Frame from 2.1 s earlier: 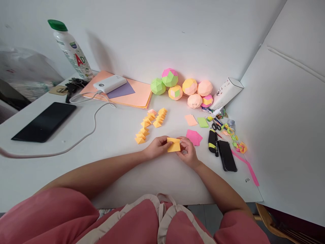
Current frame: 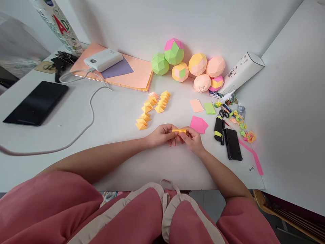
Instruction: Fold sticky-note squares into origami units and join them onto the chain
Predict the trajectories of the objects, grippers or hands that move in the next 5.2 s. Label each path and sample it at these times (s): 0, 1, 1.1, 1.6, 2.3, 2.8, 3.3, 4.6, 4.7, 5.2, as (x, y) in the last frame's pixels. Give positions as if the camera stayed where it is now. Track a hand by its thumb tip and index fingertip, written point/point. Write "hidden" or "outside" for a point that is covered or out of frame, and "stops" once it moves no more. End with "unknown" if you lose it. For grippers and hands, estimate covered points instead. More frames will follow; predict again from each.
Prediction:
left hand: (180, 133)/(179, 135) (182, 135)/(178, 138) (182, 134)/(178, 138) (181, 136)/(176, 138) (181, 131)/(179, 139) (181, 139)/(177, 139) (180, 136)/(177, 137) (181, 133)/(179, 134) (182, 134)/(179, 133) (181, 132)/(176, 134)

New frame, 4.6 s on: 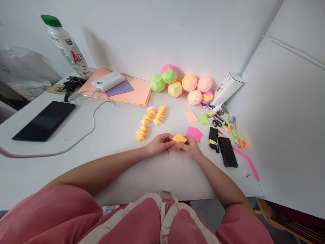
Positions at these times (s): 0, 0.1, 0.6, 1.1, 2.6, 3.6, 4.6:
left hand: (177, 143)/(175, 143) (177, 144)/(175, 143) (177, 141)/(172, 144) (176, 140)/(174, 143) (174, 136)/(168, 142) (176, 139)/(171, 143) (176, 142)/(169, 145)

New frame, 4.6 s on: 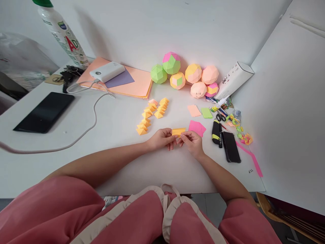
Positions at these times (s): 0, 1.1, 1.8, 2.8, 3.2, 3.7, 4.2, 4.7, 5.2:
left hand: (179, 136)/(171, 139) (179, 136)/(173, 140) (180, 136)/(173, 140) (180, 135)/(173, 141) (180, 138)/(175, 141) (177, 141)/(174, 140) (177, 138)/(174, 139) (176, 133)/(170, 131) (177, 134)/(179, 131)
right hand: (182, 135)/(182, 136) (181, 136)/(183, 129) (180, 136)/(180, 140) (181, 136)/(180, 141) (180, 137)/(180, 141) (179, 140)/(180, 141) (180, 138)/(180, 140) (182, 135)/(184, 139) (181, 137)/(181, 134)

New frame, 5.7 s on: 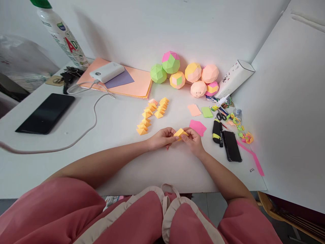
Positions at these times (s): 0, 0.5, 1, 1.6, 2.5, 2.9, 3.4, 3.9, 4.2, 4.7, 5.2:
yellow-orange sticky-note square: (180, 134) (179, 139) (176, 140) (178, 137) (178, 138) (178, 139) (178, 138) (178, 139) stops
left hand: (180, 138)/(175, 138) (178, 138)/(176, 137) (178, 141)/(183, 137) (178, 140)/(180, 134) (179, 139)/(178, 135) (178, 141)/(181, 135) (176, 139)/(180, 134) (177, 139)/(181, 137) (178, 140)/(181, 139) (178, 141)/(181, 141) (179, 141)/(178, 144)
right hand: (182, 136)/(184, 137) (181, 137)/(183, 140) (180, 140)/(182, 142) (182, 139)/(181, 138) (181, 138)/(181, 139) (180, 140)/(178, 141) (180, 140)/(180, 140) (181, 138)/(183, 136) (181, 138)/(183, 137) stops

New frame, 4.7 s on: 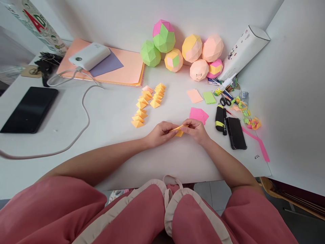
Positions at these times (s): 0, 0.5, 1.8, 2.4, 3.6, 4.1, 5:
left hand: (179, 132)/(182, 132) (179, 132)/(179, 135) (178, 128)/(177, 126) (178, 127)/(175, 129) (174, 124)/(170, 127) (177, 130)/(175, 132) (175, 121)/(171, 125)

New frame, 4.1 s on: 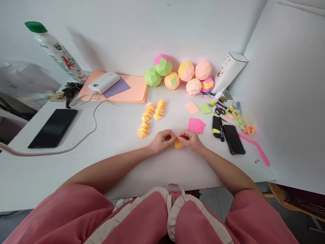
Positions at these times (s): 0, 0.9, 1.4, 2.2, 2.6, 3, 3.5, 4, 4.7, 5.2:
yellow-orange sticky-note square: (178, 142) (178, 139) stops
left hand: (177, 138)/(175, 140) (174, 130)/(171, 135) (174, 132)/(172, 130) (176, 139)/(180, 132) (176, 138)/(179, 131) (176, 137)/(178, 131) (177, 137)/(180, 136) (177, 137)/(179, 138) stops
right hand: (178, 138)/(179, 140) (181, 136)/(181, 138) (183, 133)/(179, 134) (179, 139)/(181, 139) (179, 138)/(182, 140) (180, 137)/(183, 140) (182, 136)/(184, 138) (181, 136)/(181, 134) stops

